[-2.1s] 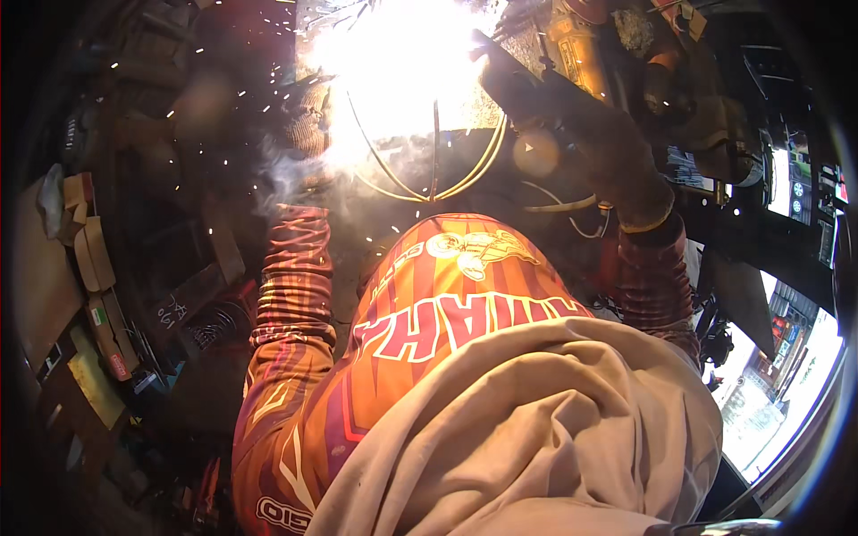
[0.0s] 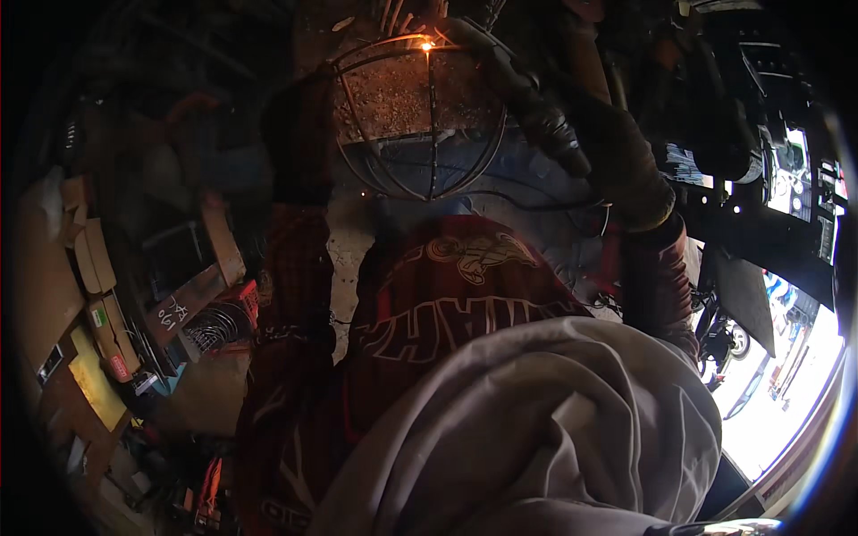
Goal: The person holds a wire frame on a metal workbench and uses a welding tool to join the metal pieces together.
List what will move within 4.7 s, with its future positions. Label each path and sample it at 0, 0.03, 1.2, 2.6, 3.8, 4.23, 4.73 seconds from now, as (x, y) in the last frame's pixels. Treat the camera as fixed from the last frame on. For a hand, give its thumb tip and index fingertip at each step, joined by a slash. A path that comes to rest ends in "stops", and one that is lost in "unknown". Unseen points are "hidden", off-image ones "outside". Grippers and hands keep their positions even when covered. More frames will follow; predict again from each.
taped welding electrode holder: (526, 99) (525, 99) (526, 99) (519, 102) (593, 101) (599, 117) (605, 126)
right hand: (564, 136)/(543, 86) (564, 136)/(542, 87) (555, 139)/(540, 82) (550, 135)/(531, 87) (605, 134)/(586, 114) (593, 158)/(593, 128) (598, 165)/(595, 136)

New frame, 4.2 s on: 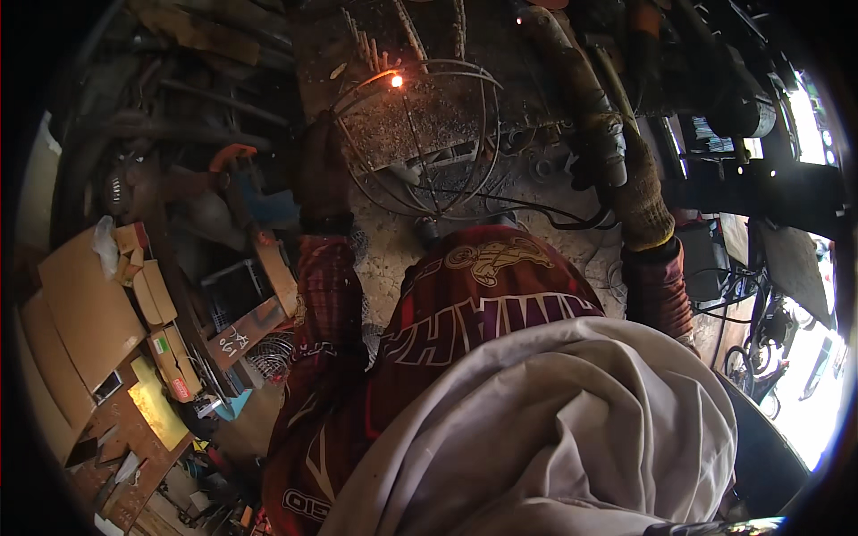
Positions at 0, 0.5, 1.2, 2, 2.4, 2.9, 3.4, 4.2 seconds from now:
round wire cage frame: (416, 139) (411, 135) (424, 124) stops
taped welding electrode holder: (587, 96) (596, 104) (614, 119) (674, 221) (660, 222) (668, 229) (672, 242) (646, 246)
left hand: (334, 130)/(329, 114) (332, 126)/(324, 111) (316, 137)/(308, 113) (651, 260)/(655, 252) (664, 221)/(662, 211) (692, 137)/(690, 123) outside outside
right hand: (590, 139)/(586, 110) (596, 145)/(591, 117) (608, 156)/(598, 133) (643, 261)/(644, 218) (642, 251)/(668, 240) (647, 247)/(668, 240) (652, 254)/(649, 243) (633, 250)/(631, 249)

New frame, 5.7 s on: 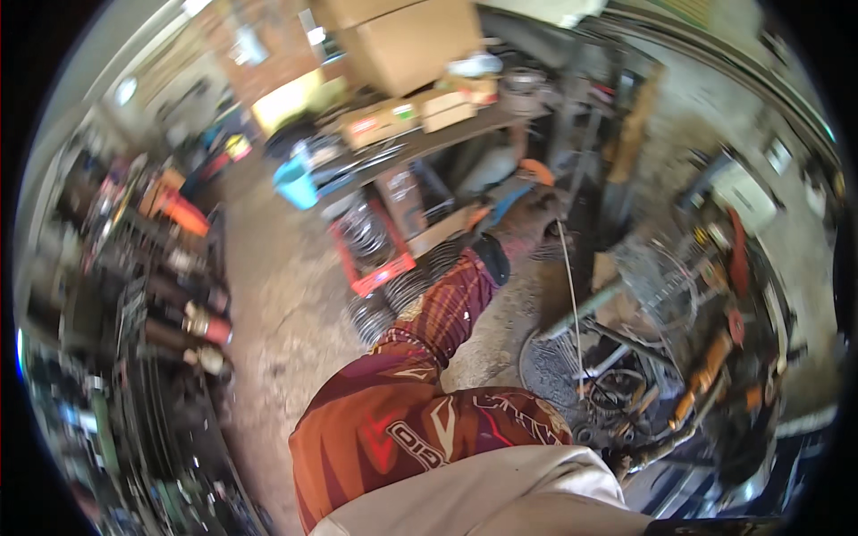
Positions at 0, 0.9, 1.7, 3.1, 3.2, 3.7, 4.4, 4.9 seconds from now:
taped welding electrode holder: (660, 448) hidden hidden (581, 353) (583, 360) (575, 365) (579, 368) (589, 403)
long thin welding electrode: (571, 297) (540, 340) hidden (529, 319) (533, 320) (534, 321) (546, 316) (577, 341)
left hand: (562, 200)/(565, 198) (564, 266)/(566, 276) (524, 322)/(528, 306) (486, 337)/(494, 323) (490, 337)/(499, 322) (497, 333)/(507, 315) (508, 314)/(524, 302) (549, 334)/(564, 325)
right hand: (631, 440)/(639, 435) (596, 373)/(599, 356) (594, 400)/(587, 377) (564, 421)/(561, 377) (561, 426)/(563, 381) (548, 427)/(561, 384) (545, 427)/(561, 389) (545, 454)/(581, 411)

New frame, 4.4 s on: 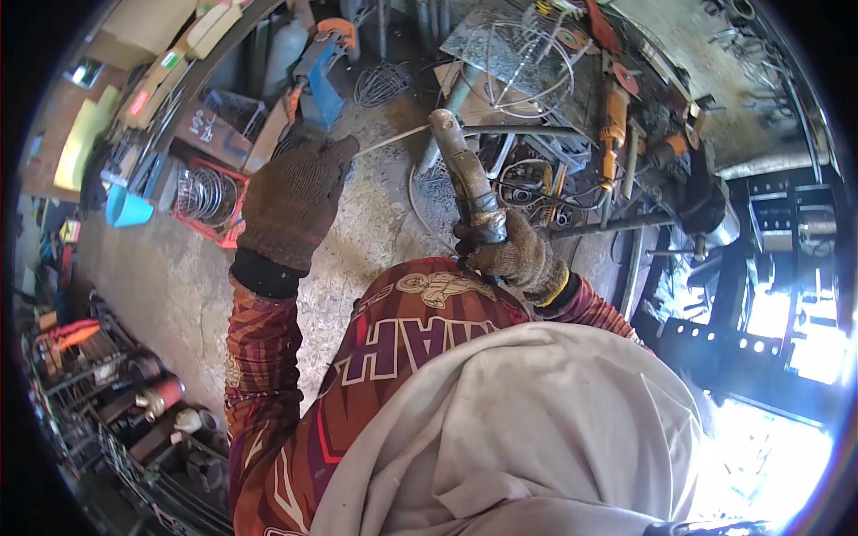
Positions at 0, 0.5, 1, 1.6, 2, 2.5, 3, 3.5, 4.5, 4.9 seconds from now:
taped welding electrode holder: (468, 177) (524, 211) (680, 229) (755, 282) (741, 252) (711, 256) (717, 245) stops
long thin welding electrode: (389, 141) (447, 148) (594, 116) hidden hidden hidden hidden hidden hidden hidden
left hand: (343, 166)/(353, 141) (408, 159)/(419, 140) (584, 182)/(605, 161) (540, 185)/(540, 175) (549, 179)/(550, 170) (567, 153)/(564, 148) (579, 117)/(578, 109) (574, 20)/(572, 11) (483, 8)/outside (589, 127)/(584, 121)
right hand: (470, 261)/(462, 211) (492, 291)/(500, 221) (632, 283)/(626, 226) (719, 267)/(729, 283) (694, 240)/(717, 254) (692, 249)/(706, 286) (668, 284)/(674, 305) (609, 261)/(620, 272) (595, 174)/(601, 180) (610, 171)/(624, 169)

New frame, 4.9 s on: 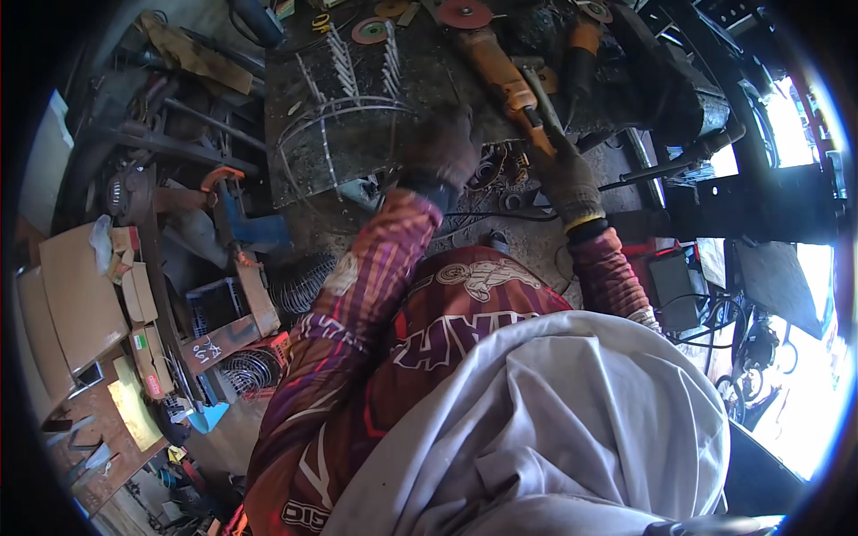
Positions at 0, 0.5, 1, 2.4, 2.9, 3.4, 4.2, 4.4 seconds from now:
short metal rod: (454, 91) (454, 113) (382, 163) (358, 109) stops
left hand: (473, 128)/(463, 121) (463, 135)/(451, 125) (365, 234)/(373, 226) (348, 156)/(340, 142) (354, 155)/(342, 139) (361, 160)/(349, 141) (361, 156)/(351, 137) (362, 162)/(352, 145)
right hand: (533, 150)/(548, 126) (557, 161)/(571, 127) (452, 165)/(445, 124) (417, 171)/(409, 117) (420, 164)/(414, 116) (422, 172)/(414, 117) (424, 167)/(412, 118) (427, 166)/(414, 121)

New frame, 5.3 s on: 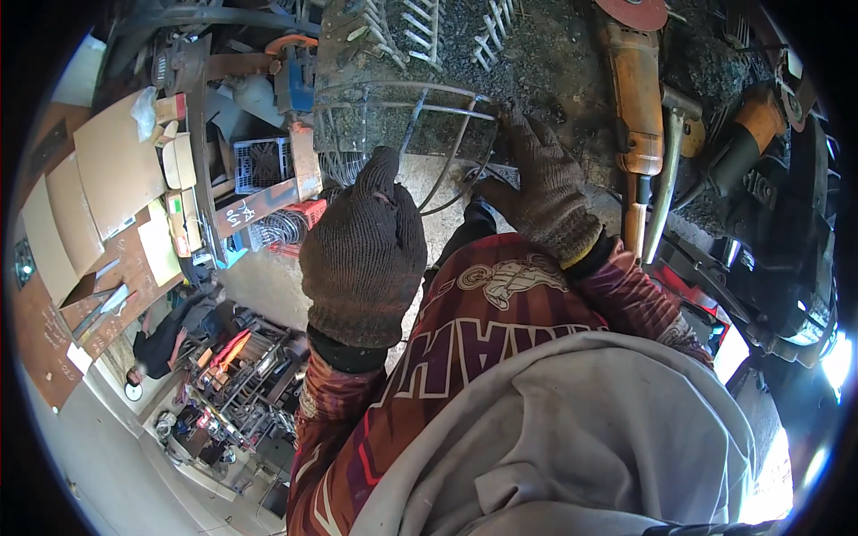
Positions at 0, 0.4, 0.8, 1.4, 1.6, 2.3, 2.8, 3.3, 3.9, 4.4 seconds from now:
left hand: (395, 189)/(385, 156) (396, 192)/(386, 158) (394, 188)/(382, 158) (383, 177)/(380, 158) (354, 178)/(348, 161) (376, 169)/(379, 147) (367, 173)/(366, 157) (375, 163)/(368, 143) (397, 159)/(380, 143) (395, 158)/(382, 146)
right hand: (485, 184)/(508, 105) (487, 182)/(500, 114) (487, 179)/(501, 112) (711, 296)/(739, 276) (736, 313)/(741, 311) (526, 195)/(547, 144) (483, 149)/(504, 93) (487, 153)/(503, 101) (480, 152)/(500, 96) (500, 158)/(535, 101)

